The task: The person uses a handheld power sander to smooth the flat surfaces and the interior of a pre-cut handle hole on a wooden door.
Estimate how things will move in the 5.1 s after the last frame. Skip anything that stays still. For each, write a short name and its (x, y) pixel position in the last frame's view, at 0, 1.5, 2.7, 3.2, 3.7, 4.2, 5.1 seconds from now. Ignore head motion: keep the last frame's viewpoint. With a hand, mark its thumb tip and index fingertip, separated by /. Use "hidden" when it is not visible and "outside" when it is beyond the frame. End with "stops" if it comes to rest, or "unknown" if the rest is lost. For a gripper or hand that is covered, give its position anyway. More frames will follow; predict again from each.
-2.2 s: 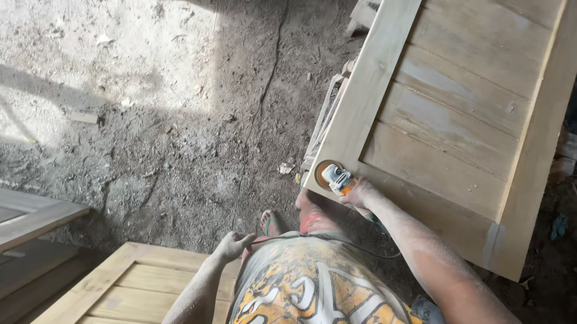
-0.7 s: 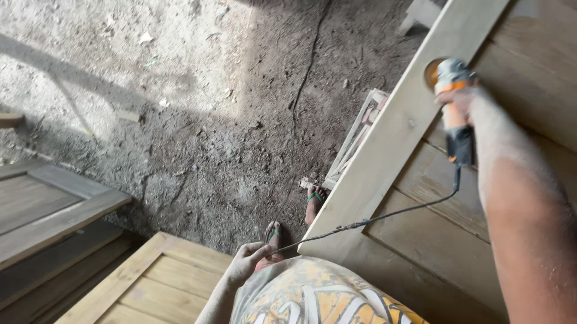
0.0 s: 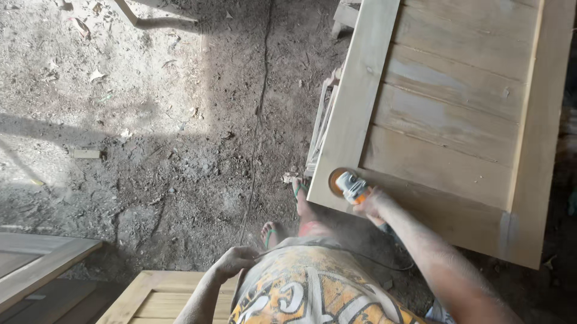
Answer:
orange and grey corded power sander: (357, 192) (364, 96) (361, 157) (395, 87) (368, 135) (369, 212) (460, 235)
left hand: (257, 265)/(259, 260) (267, 206)/(269, 204) (277, 253)/(277, 255) (272, 285)/(279, 277) (272, 266)/(278, 260) (306, 267)/(309, 260) (329, 260)/(324, 260)
right hand: (358, 212)/(370, 196) (365, 97)/(372, 91) (345, 194)/(356, 175) (349, 139)/(361, 125) (342, 159)/(352, 145) (369, 231)/(380, 217) (453, 248)/(463, 240)

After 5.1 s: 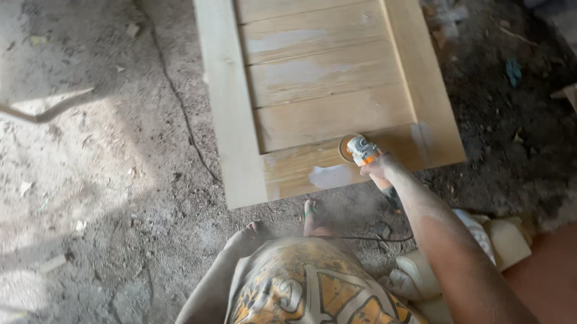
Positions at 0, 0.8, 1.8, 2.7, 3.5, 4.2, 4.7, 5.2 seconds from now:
orange and grey corded power sander: (369, 160) (444, 154) (297, 197) (340, 195) (283, 199) (318, 188) (385, 183) (401, 174)
left hand: (262, 239)/(261, 241) (278, 243)/(278, 244) (291, 225)/(302, 211) (316, 246)/(342, 209) (274, 255)/(277, 213) (302, 247)/(317, 217) (357, 216)/(387, 191) (378, 207)/(404, 179)
right hand: (364, 175)/(377, 163) (427, 158)/(435, 151) (303, 215)/(314, 202) (344, 207)/(349, 202) (304, 204)/(307, 191) (329, 208)/(337, 196) (378, 198)/(388, 192) (395, 189)/(401, 186)

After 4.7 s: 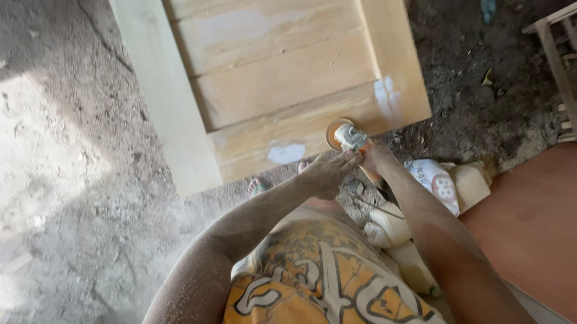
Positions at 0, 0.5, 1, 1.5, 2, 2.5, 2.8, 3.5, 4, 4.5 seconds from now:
orange and grey corded power sander: (357, 144) (372, 132) (362, 113) (361, 91) (376, 128) (371, 134) (376, 126) (390, 89) (386, 95) (387, 97)
left hand: (332, 183)/(360, 154) (352, 171)/(375, 139) (346, 153)/(368, 113) (335, 144)/(342, 111) (197, 165)/(159, 149) (192, 169)/(154, 150) (196, 163)/(160, 146) (220, 161)/(180, 141) stops
right hand: (351, 160)/(360, 151) (367, 147)/(373, 143) (360, 132)/(371, 122) (354, 103)/(372, 87) (366, 136)/(382, 125) (355, 142)/(368, 135) (361, 131)/(373, 126) (376, 97)/(380, 93) (374, 100)/(380, 95) (376, 104)/(385, 94)

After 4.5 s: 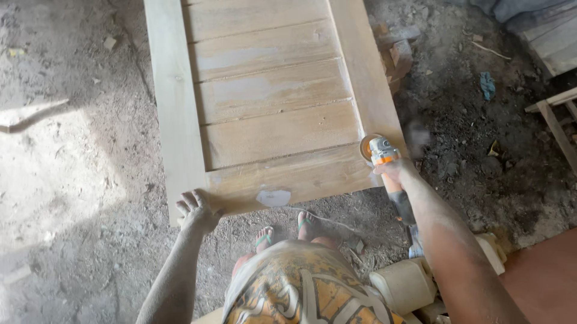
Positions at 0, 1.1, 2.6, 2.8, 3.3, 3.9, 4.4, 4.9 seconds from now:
orange and grey corded power sander: (387, 164) (390, 159) (315, 185) (295, 185) (238, 199) (207, 239) (216, 235) (286, 215)
left hand: (224, 210)/(193, 188) (222, 209)/(190, 189) (217, 207)/(185, 189) (227, 212)/(206, 201) (268, 233)/(240, 223) (226, 280)/(187, 252) (237, 274)/(199, 248) (302, 257)/(268, 227)
right hand: (376, 170)/(385, 161) (377, 164)/(384, 158) (312, 202)/(324, 186) (292, 204)/(304, 192) (232, 211)/(235, 207) (205, 252)/(203, 251) (211, 250)/(211, 246) (281, 225)/(279, 218)

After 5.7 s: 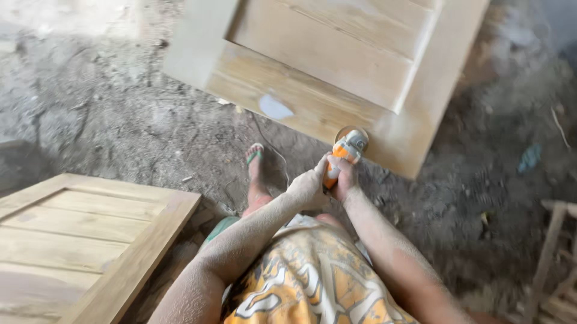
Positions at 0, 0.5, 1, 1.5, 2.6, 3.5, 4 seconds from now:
orange and grey corded power sander: (343, 154) (236, 140) (231, 139) (355, 150) (235, 134) (366, 146) (370, 148)
left hand: (324, 199)/(322, 155) (239, 190)/(218, 150) (236, 183)/(214, 145) (339, 195)/(333, 154) (237, 180)/(217, 140) (348, 187)/(344, 147) (349, 188)/(349, 147)
right hand: (332, 161)/(329, 155) (225, 151)/(226, 147) (217, 148)/(218, 146) (343, 156)/(339, 153) (224, 141)/(224, 138) (353, 149)/(348, 147) (356, 150)/(350, 149)

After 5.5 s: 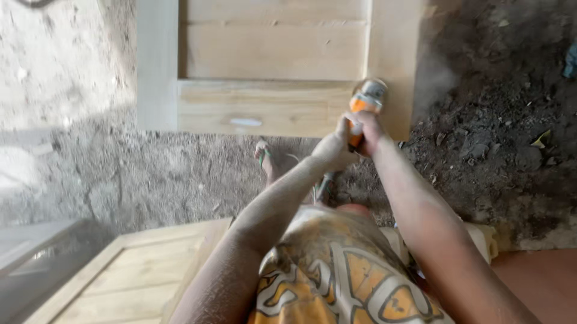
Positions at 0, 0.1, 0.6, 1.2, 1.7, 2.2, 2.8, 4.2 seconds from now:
orange and grey corded power sander: (363, 108) (385, 122) (288, 134) (167, 154) (295, 133) (360, 128) (190, 152) (304, 133)
left hand: (353, 158)/(340, 118) (372, 166)/(360, 123) (292, 179)/(270, 143) (193, 195)/(158, 171) (300, 178)/(276, 140) (347, 175)/(337, 129) (211, 194)/(179, 166) (300, 183)/(283, 144)
right hand: (350, 117)/(344, 117) (369, 123)/(362, 125) (277, 143)/(276, 142) (161, 170)/(165, 166) (284, 141)/(284, 139) (347, 132)/(339, 133) (183, 163)/(184, 162) (294, 144)/(290, 144)

